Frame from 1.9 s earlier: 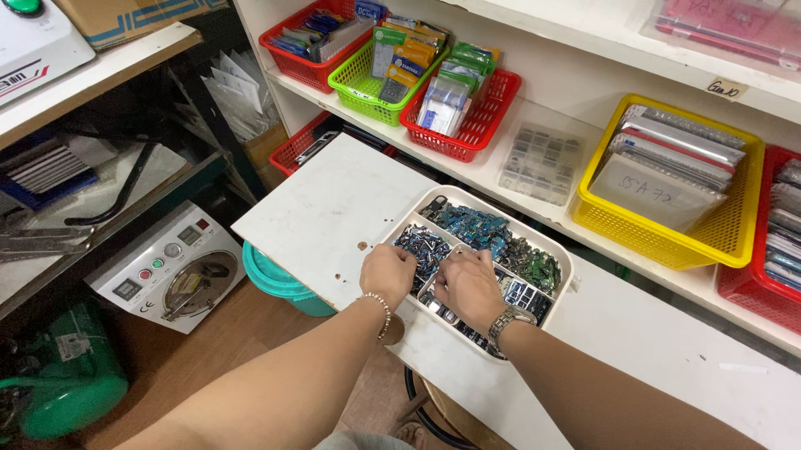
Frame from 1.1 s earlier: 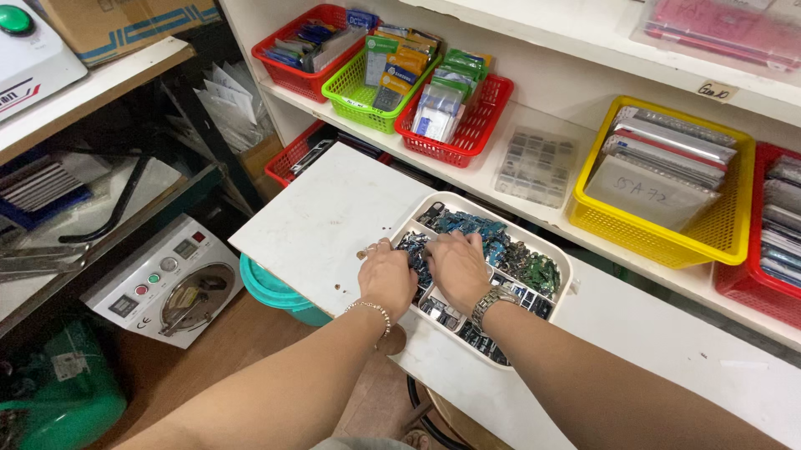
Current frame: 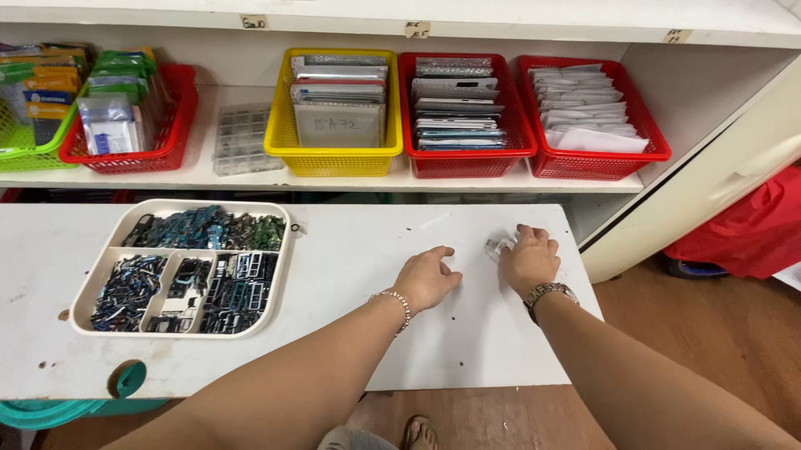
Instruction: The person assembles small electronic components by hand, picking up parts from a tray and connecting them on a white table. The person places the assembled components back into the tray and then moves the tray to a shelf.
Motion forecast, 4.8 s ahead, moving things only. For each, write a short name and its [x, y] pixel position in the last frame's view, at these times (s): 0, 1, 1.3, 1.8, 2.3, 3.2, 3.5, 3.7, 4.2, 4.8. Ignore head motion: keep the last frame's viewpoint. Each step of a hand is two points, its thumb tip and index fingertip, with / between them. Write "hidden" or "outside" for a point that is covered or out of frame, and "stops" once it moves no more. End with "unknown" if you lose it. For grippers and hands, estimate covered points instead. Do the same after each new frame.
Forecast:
small clear plastic parts bag: [498, 246] [412, 243] [360, 241] [301, 248] [293, 250] hidden hidden hidden hidden hidden
small clear plastic parts bag: [488, 261] [461, 239] [379, 259] [322, 260] [313, 262] hidden hidden hidden hidden [340, 260]
left hand: [456, 277]/[449, 255] [399, 241]/[398, 238] [369, 243]/[362, 237] [329, 251]/[330, 248] [295, 252]/[297, 251] [230, 254]/[230, 253] [170, 263]/[147, 255] [155, 276]/[125, 269] [139, 277]/[122, 264] [170, 251]/[159, 227]
right hand: [503, 250]/[521, 227] [457, 226]/[450, 223] [377, 238]/[376, 238] [329, 242]/[321, 235] [326, 250]/[327, 248] [289, 266]/[296, 252] [297, 260]/[304, 239] [301, 252]/[309, 232] [268, 243]/[277, 199] [217, 231]/[232, 202]

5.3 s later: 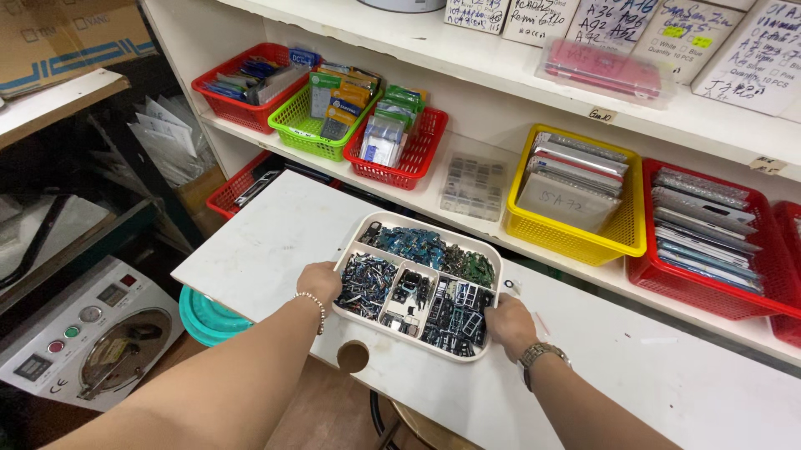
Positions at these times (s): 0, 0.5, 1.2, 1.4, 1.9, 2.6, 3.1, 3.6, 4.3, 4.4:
white divided tray of small components: [417, 285] [417, 257] [321, 128] [289, 75] [293, 26] [263, 4] outside outside outside outside
left hand: [333, 275]/[338, 268] [311, 237]/[318, 232] [189, 105]/[204, 111] [165, 50]/[181, 57] [208, 3]/[223, 4] [199, 8]/[198, 21] [215, 23]/[184, 27] [217, 16]/[184, 20] [263, 23]/outside [272, 25]/outside
right hand: [491, 310]/[492, 311] [501, 267]/[490, 263] [443, 132]/[432, 135] [415, 84]/[407, 88] [417, 51]/[415, 55] [358, 39]/[362, 39] [338, 34]/[337, 43] [344, 31]/[342, 33] [322, 28]/[347, 24] [319, 31]/[344, 22]

